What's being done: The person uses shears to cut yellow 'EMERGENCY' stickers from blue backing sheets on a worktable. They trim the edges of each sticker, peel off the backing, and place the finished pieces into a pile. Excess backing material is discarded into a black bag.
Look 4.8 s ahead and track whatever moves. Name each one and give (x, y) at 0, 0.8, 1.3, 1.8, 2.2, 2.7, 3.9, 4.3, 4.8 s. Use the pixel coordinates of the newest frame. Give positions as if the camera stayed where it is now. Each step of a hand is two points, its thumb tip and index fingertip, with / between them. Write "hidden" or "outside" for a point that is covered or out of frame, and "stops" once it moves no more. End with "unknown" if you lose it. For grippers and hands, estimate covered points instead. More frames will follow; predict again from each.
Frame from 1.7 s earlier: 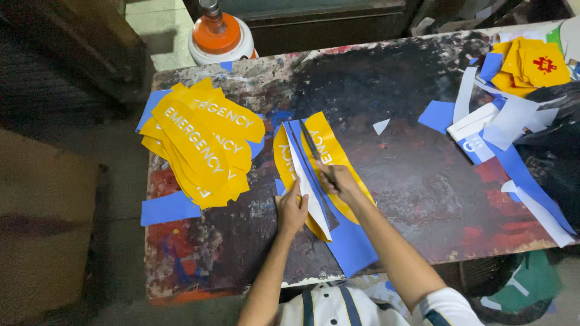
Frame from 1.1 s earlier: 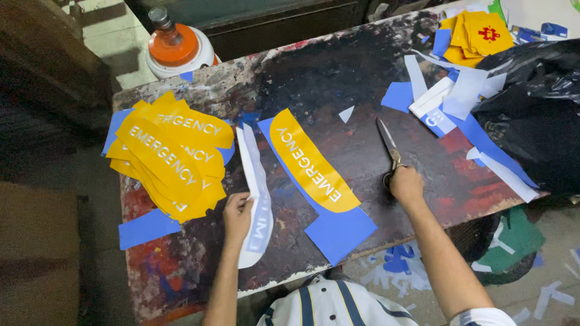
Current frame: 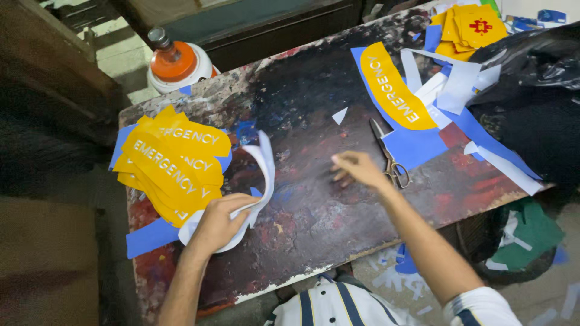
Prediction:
metal shears with brass handles: (388, 158) (388, 158) (388, 158) (393, 161) (391, 166) (367, 259) (344, 239) (343, 229) (406, 224)
yellow EMERGENCY sticker: (251, 199) (301, 225) (297, 227) (295, 227) (289, 228) (286, 224) (280, 222) (277, 223) (274, 201)
left hand: (247, 215)/(255, 200) (334, 232)/(324, 216) (331, 207)/(327, 194) (325, 207)/(331, 200) (330, 208)/(326, 201) (328, 204)/(326, 198) (327, 205)/(326, 199) (326, 206)/(325, 199) (284, 159)/(290, 153)
right hand: (337, 159)/(333, 160) (359, 193)/(356, 193) (361, 192)/(362, 194) (394, 173)/(400, 168) (386, 172)/(391, 170) (368, 270)/(371, 288) (338, 245)/(343, 263) (339, 234)/(345, 251) (399, 234)/(402, 247)

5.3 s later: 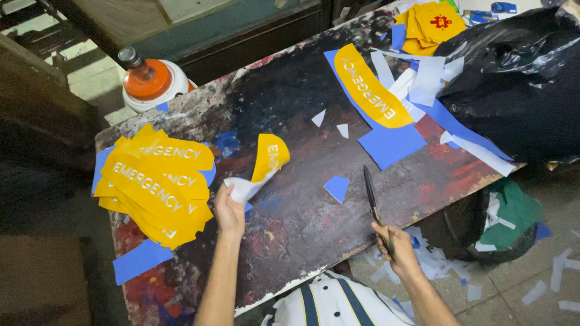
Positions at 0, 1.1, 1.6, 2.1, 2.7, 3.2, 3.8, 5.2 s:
metal shears with brass handles: (375, 213) (351, 223) (348, 224) (361, 224) (398, 238) (441, 216) (461, 185) (385, 172)
yellow EMERGENCY sticker: (263, 168) (265, 220) (249, 221) (180, 235) (151, 182) (146, 182) stops
yellow EMERGENCY sticker: (368, 90) (368, 90) (368, 90) (368, 90) (368, 90) (382, 81) (366, 131) (302, 248)
left hand: (230, 187)/(232, 180) (262, 219)/(264, 219) (244, 226)/(250, 224) (174, 215)/(165, 204) (193, 166)/(168, 162) (387, 141)/(399, 128) (295, 176)/(296, 172) (269, 282)/(274, 254)
right hand: (376, 226)/(381, 237) (353, 236)/(362, 247) (349, 238)/(358, 247) (362, 238)/(371, 249) (394, 252)/(401, 265) (433, 234)/(436, 245) (450, 203)/(454, 215) (334, 221)/(332, 212)

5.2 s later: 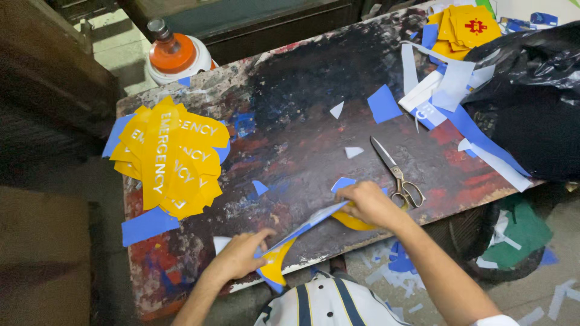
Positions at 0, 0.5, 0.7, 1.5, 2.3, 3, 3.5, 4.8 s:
metal shears with brass handles: (398, 175) (398, 175) (398, 175) (398, 175) (398, 175) (395, 170) (378, 241) (336, 267)
yellow EMERGENCY sticker: (304, 231) (285, 200) (289, 185) (285, 182) (284, 184) (284, 184) (279, 181) (266, 182)
left hand: (266, 261)/(275, 236) (225, 165)/(225, 161) (282, 155)/(283, 137) (326, 221)/(320, 199) (320, 227)/(317, 217) (314, 233)/(320, 223) (313, 229)/(313, 224) (309, 228)/(310, 223)
right hand: (337, 212)/(337, 203) (327, 207)/(325, 204) (324, 199)/(320, 198) (331, 214)/(333, 206) (330, 217)/(330, 211) (398, 192)/(407, 185) (375, 265)/(381, 274) (337, 279)/(345, 296)

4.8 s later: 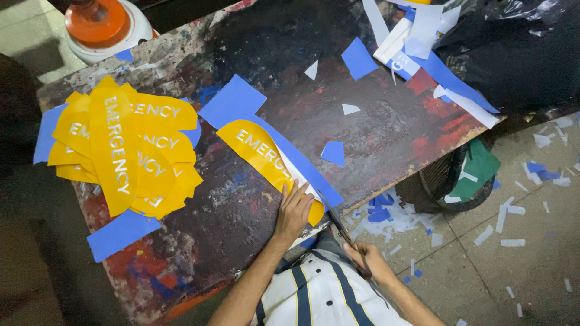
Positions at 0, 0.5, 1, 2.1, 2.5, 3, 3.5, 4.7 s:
metal shears with brass handles: (345, 235) (340, 231) (338, 227) (337, 214) (336, 209) (328, 204) (323, 200) (305, 186)
left hand: (312, 202)/(312, 197) (311, 202)/(311, 197) (311, 202)/(310, 196) (302, 166)/(283, 169) (290, 169)/(287, 163) (286, 175)/(268, 155) stops
right hand: (345, 246)/(355, 260) (342, 243)/(352, 260) (341, 243)/(351, 258) (337, 224)/(349, 237) (339, 223)/(356, 236) (329, 211)/(343, 225) (329, 214)/(342, 225) (311, 192)/(326, 208)

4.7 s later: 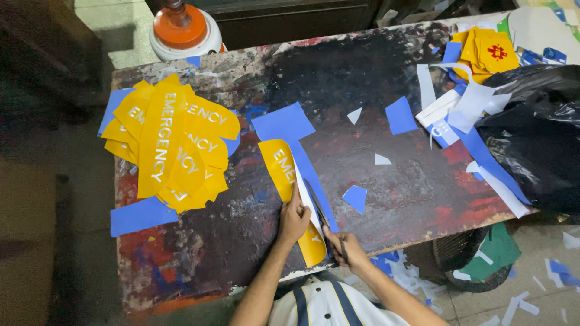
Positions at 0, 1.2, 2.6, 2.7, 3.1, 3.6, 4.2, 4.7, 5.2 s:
metal shears with brass handles: (324, 222) (316, 207) (307, 188) (308, 189) (320, 198) (345, 239) (360, 260) (343, 235) (341, 235)
yellow EMERGENCY sticker: (292, 195) (289, 194) (290, 195) (290, 196) (281, 211) (259, 229) (256, 233) stops
left hand: (306, 208)/(293, 182) (305, 207)/(291, 181) (306, 210)/(294, 184) (305, 210)/(294, 184) (290, 222)/(294, 202) (299, 204)/(289, 192) (303, 187)/(297, 169) (303, 195)/(301, 187) (296, 191)/(294, 177)
right hand: (327, 229)/(338, 249) (315, 216)/(327, 233) (303, 187)/(315, 201) (302, 188)/(314, 202) (322, 199)/(334, 219) (354, 243)/(359, 266) (371, 267)/(381, 287) (354, 242)/(359, 264) (349, 239)/(358, 260)

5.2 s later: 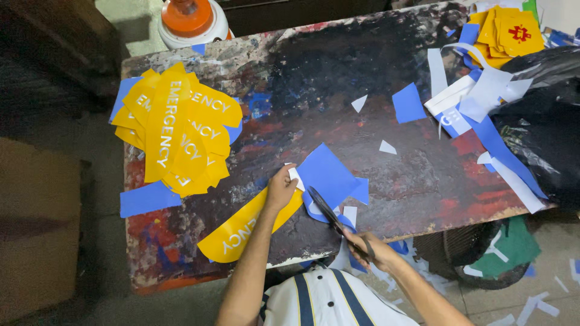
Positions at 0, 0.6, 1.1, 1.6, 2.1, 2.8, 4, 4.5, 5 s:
metal shears with brass handles: (339, 226) (325, 217) (317, 211) (315, 211) (312, 205) (412, 166) (406, 159) stops
yellow EMERGENCY sticker: (251, 222) (249, 222) (248, 222) (248, 222) (249, 222) (243, 211) (239, 161) (143, 119) (155, 122)
large blue backing offcut with strip: (327, 180) (327, 180) (327, 180) (327, 180) (327, 180) (327, 180) (363, 175) (557, 73) (558, 69)
small blue backing scrap: (361, 190) (361, 190) (361, 190) (361, 190) (361, 190) (361, 190) (361, 190) (361, 190) (348, 186)
left hand: (296, 180)/(295, 166) (295, 180)/(292, 164) (293, 179)/(289, 162) (293, 180)/(288, 163) (292, 179)/(287, 162) (240, 160)/(225, 146) (236, 162)/(218, 146) (159, 127)/(145, 115) (166, 132)/(150, 114)
right hand: (347, 230)/(355, 252) (330, 222)/(339, 241) (316, 219)/(330, 238) (317, 220)/(329, 237) (311, 213)/(323, 230) (404, 181)/(415, 187) (376, 185)/(373, 176) (506, 109)/(556, 78) (334, 207)/(345, 178)

